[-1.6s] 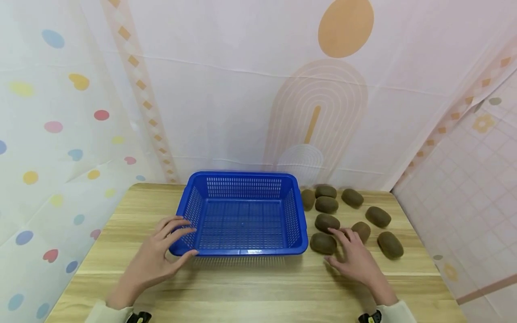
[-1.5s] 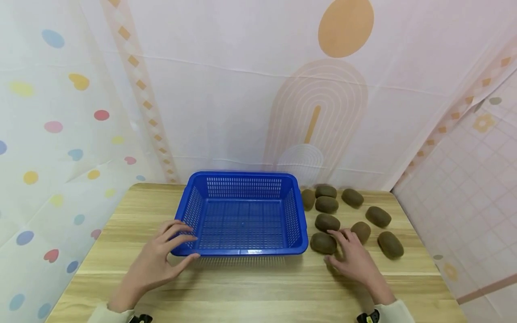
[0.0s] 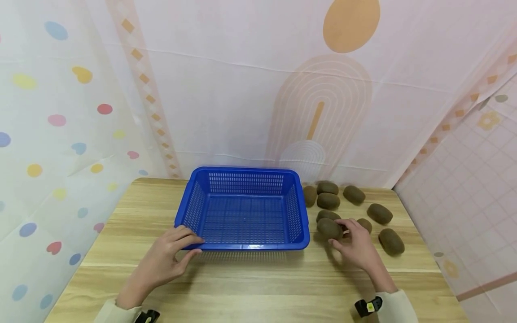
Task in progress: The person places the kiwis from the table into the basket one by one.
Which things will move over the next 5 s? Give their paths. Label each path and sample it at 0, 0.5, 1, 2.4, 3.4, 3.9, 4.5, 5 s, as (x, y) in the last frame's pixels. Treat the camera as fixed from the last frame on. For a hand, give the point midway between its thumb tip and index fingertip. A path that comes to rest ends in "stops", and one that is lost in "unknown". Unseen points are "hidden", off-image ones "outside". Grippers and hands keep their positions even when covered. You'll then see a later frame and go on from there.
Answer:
brown kiwi: (330, 229) (330, 217) (320, 205) (283, 203) (276, 222) stops
right hand: (320, 230) (319, 218) (310, 207) (272, 204) (286, 200) (303, 199) (310, 211) (310, 216)

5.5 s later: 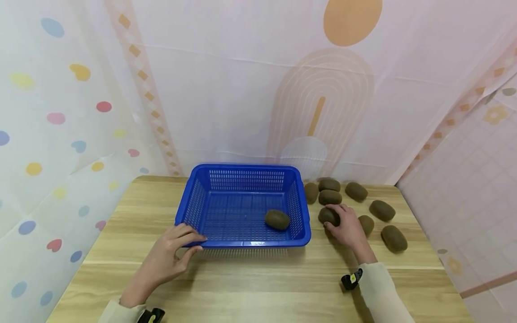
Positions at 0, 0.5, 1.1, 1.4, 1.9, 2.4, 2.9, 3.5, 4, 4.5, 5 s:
brown kiwi: (330, 216) (332, 213) (331, 206) (330, 202) (324, 196) (311, 189) (294, 185) (283, 188) (281, 205) stops
right hand: (314, 213) (315, 210) (315, 203) (312, 199) (305, 193) (293, 187) (276, 183) (265, 187) (268, 187) (278, 186) (300, 188)

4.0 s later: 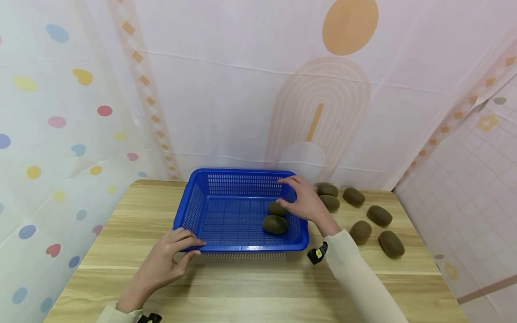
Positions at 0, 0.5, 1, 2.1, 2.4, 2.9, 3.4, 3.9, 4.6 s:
brown kiwi: (360, 232) (360, 232) (360, 232) (360, 232) (360, 232) (360, 232) (359, 229) (355, 220) (340, 208)
right hand: (266, 191) (276, 190) (298, 192) (335, 213) (339, 221) (340, 227) (340, 222) (334, 214) (319, 203)

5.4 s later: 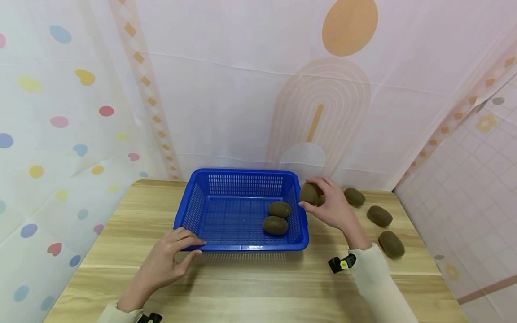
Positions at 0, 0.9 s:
brown kiwi: (310, 195) (276, 193)
right hand: (290, 192) (257, 191)

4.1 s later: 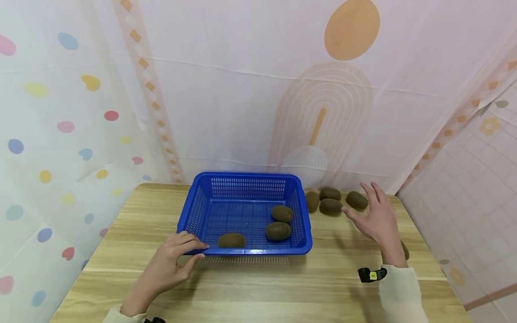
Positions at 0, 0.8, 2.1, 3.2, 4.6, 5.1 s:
brown kiwi: (404, 251) hidden (392, 242) (364, 221) (299, 192) (277, 194)
right hand: (340, 196) (366, 216) (376, 236) (347, 216) (282, 189) (259, 191)

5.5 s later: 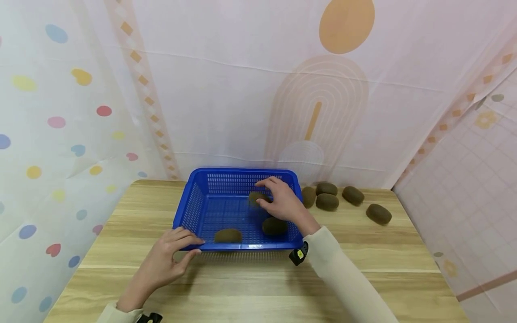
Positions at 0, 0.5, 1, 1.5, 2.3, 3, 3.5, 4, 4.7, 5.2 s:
brown kiwi: (259, 199) (252, 234) stops
brown kiwi: (379, 214) (379, 214) (379, 214) (379, 214) (379, 214) (379, 214) (375, 211) (374, 211) (369, 205) (362, 201)
right hand: (245, 193) (258, 190) (279, 187) (308, 183) (342, 187) (355, 198) (360, 207) (362, 209) (355, 202) (348, 197)

